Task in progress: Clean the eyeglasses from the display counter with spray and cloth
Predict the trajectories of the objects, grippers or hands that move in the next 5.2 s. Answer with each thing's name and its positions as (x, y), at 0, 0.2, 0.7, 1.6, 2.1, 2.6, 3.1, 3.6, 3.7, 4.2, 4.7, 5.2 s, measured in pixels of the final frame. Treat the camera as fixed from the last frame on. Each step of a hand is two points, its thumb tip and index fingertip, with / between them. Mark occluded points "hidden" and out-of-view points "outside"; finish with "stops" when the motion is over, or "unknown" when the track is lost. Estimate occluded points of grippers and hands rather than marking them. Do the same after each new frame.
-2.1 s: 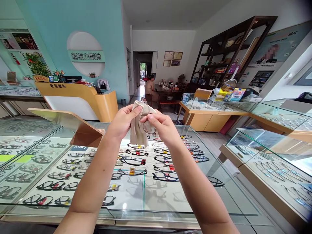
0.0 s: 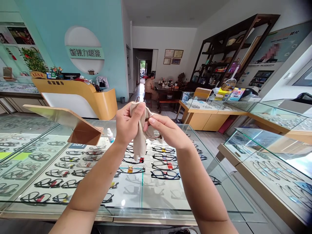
beige cleaning cloth: (140, 132) (142, 131) (142, 131) (143, 132) (142, 132) (146, 133) (144, 131) (143, 132) (143, 132) (144, 133) (145, 130) (144, 127)
round clear pink eyeglasses: (149, 123) (153, 121) (152, 121) (154, 120) (152, 120) (157, 120) (155, 119) (154, 121) (153, 121) (152, 120) (154, 118) (152, 117)
left hand: (145, 103)/(143, 116) (146, 109)/(146, 117) (155, 118)/(149, 112) (152, 119)/(152, 111) (157, 111)/(152, 110) (148, 107)/(150, 111) (158, 118)/(152, 109) (159, 112)/(152, 111) (158, 109)/(150, 112) (147, 103)/(145, 106) (158, 112)/(151, 119) (156, 110)/(150, 115)
right hand: (149, 118)/(147, 131) (154, 115)/(152, 130) (153, 115)/(151, 130) (154, 113)/(155, 130) (153, 113)/(151, 130) (156, 114)/(156, 130) (157, 114)/(156, 131) (155, 116)/(153, 132) (154, 117)/(152, 133) (152, 114)/(150, 130) stops

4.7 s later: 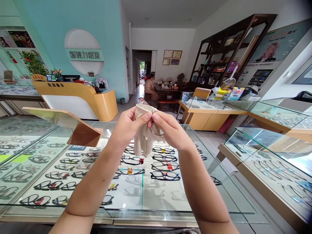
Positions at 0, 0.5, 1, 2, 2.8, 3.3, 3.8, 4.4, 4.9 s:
beige cleaning cloth: (143, 131) (142, 128) (139, 135) (132, 127) (127, 118) (128, 124) (132, 126) (127, 117) (127, 116)
round clear pink eyeglasses: (152, 118) (150, 118) (145, 122) (166, 104) (153, 107) (148, 101) (152, 98) (150, 99) (149, 101)
left hand: (156, 113)/(149, 119) (154, 111)/(148, 116) (135, 101)/(140, 117) (123, 93)/(125, 115) (149, 117)/(136, 98) (146, 109)/(130, 94) (145, 105)/(130, 95) (146, 108)/(130, 96) (147, 107)/(131, 94)
right hand: (152, 113)/(151, 129) (150, 115)/(150, 129) (143, 118)/(144, 134) (169, 101)/(161, 116) (159, 115)/(165, 99) (157, 110)/(167, 95) (161, 106)/(171, 91) (160, 107)/(167, 94) (156, 109)/(160, 103)

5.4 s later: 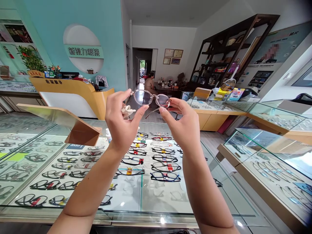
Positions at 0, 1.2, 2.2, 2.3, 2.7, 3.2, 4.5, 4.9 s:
beige cleaning cloth: (127, 114) (126, 114) (126, 114) (126, 117) (128, 124) (128, 114) (131, 124) (124, 117)
round clear pink eyeglasses: (153, 99) (153, 99) (153, 99) (153, 98) (153, 98) (154, 100) (143, 97) (143, 99)
left hand: (146, 106)/(132, 91) (144, 105)/(134, 96) (144, 105)/(133, 95) (143, 104)/(133, 96) (143, 104)/(133, 96) (149, 106)/(135, 96) (140, 104)/(122, 88) (141, 107)/(116, 90)
right hand: (160, 108)/(166, 100) (169, 106)/(170, 97) (169, 106)/(170, 98) (170, 105)/(171, 97) (173, 105)/(171, 95) (170, 104)/(170, 99) (162, 113)/(164, 93) (165, 109)/(166, 93)

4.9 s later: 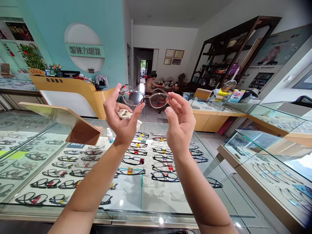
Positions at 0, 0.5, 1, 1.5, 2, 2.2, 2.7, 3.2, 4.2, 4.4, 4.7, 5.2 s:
beige cleaning cloth: (127, 117) (135, 122) (137, 123) (138, 125) (138, 124) (138, 124) (142, 127) (143, 127) (139, 132) (139, 135) (140, 138) (138, 134)
round clear pink eyeglasses: (147, 99) (148, 100) (152, 103) (155, 103) (155, 104) (154, 104) (154, 104) (155, 105) (160, 117) (158, 115) (158, 116) (157, 110)
left hand: (144, 107)/(119, 89) (146, 107)/(126, 90) (150, 109)/(127, 92) (154, 111)/(131, 95) (155, 113)/(132, 94) (154, 112)/(132, 92) (151, 110)/(133, 92) (153, 109)/(135, 94) (161, 118)/(144, 89) (158, 116)/(146, 92) (156, 116)/(151, 96) (156, 110)/(150, 114)
right hand: (168, 109)/(169, 93) (178, 108)/(174, 99) (183, 104)/(177, 101) (182, 102)/(176, 102) (185, 105)/(179, 102) (185, 104)/(179, 103) (183, 106)/(177, 105) (183, 105)/(180, 101) (162, 115)/(162, 119) (160, 115)/(159, 118) (159, 116)/(156, 118) (158, 112)/(156, 113)

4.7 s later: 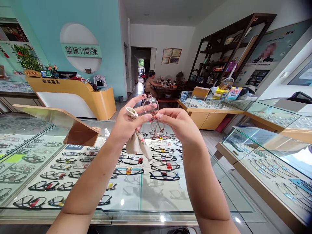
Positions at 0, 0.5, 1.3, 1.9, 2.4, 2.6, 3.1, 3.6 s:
beige cleaning cloth: (136, 138) (135, 134) (147, 159) outside outside outside (205, 160) hidden
round clear pink eyeglasses: (154, 115) (153, 109) (175, 129) (238, 223) outside outside hidden hidden
left hand: (152, 115)/(147, 96) (151, 110)/(146, 113) (172, 130)/(168, 134) (254, 228)/(218, 215) outside/(227, 233) outside/(224, 231) (203, 164)/(200, 164) (196, 163)/(194, 162)
right hand: (154, 115)/(152, 117) (154, 111)/(153, 112) (208, 151)/(215, 167) (269, 222)/(260, 186) outside/(266, 216) outside/(267, 211) (233, 184)/(245, 205) (233, 187)/(249, 208)

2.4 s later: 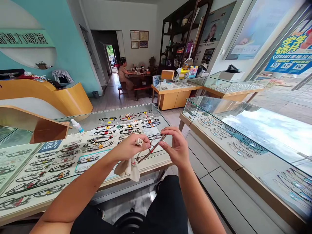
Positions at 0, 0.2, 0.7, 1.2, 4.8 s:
beige cleaning cloth: (129, 164) (128, 164) (152, 122) hidden (89, 147)
left hand: (155, 145)/(147, 149) (154, 146)/(148, 149) (150, 125)/(150, 126) (152, 128)/(152, 128) (94, 125)/(94, 127)
right hand: (159, 141)/(161, 133) (161, 141)/(163, 132) (170, 132)/(176, 141) (170, 134)/(177, 142) unknown

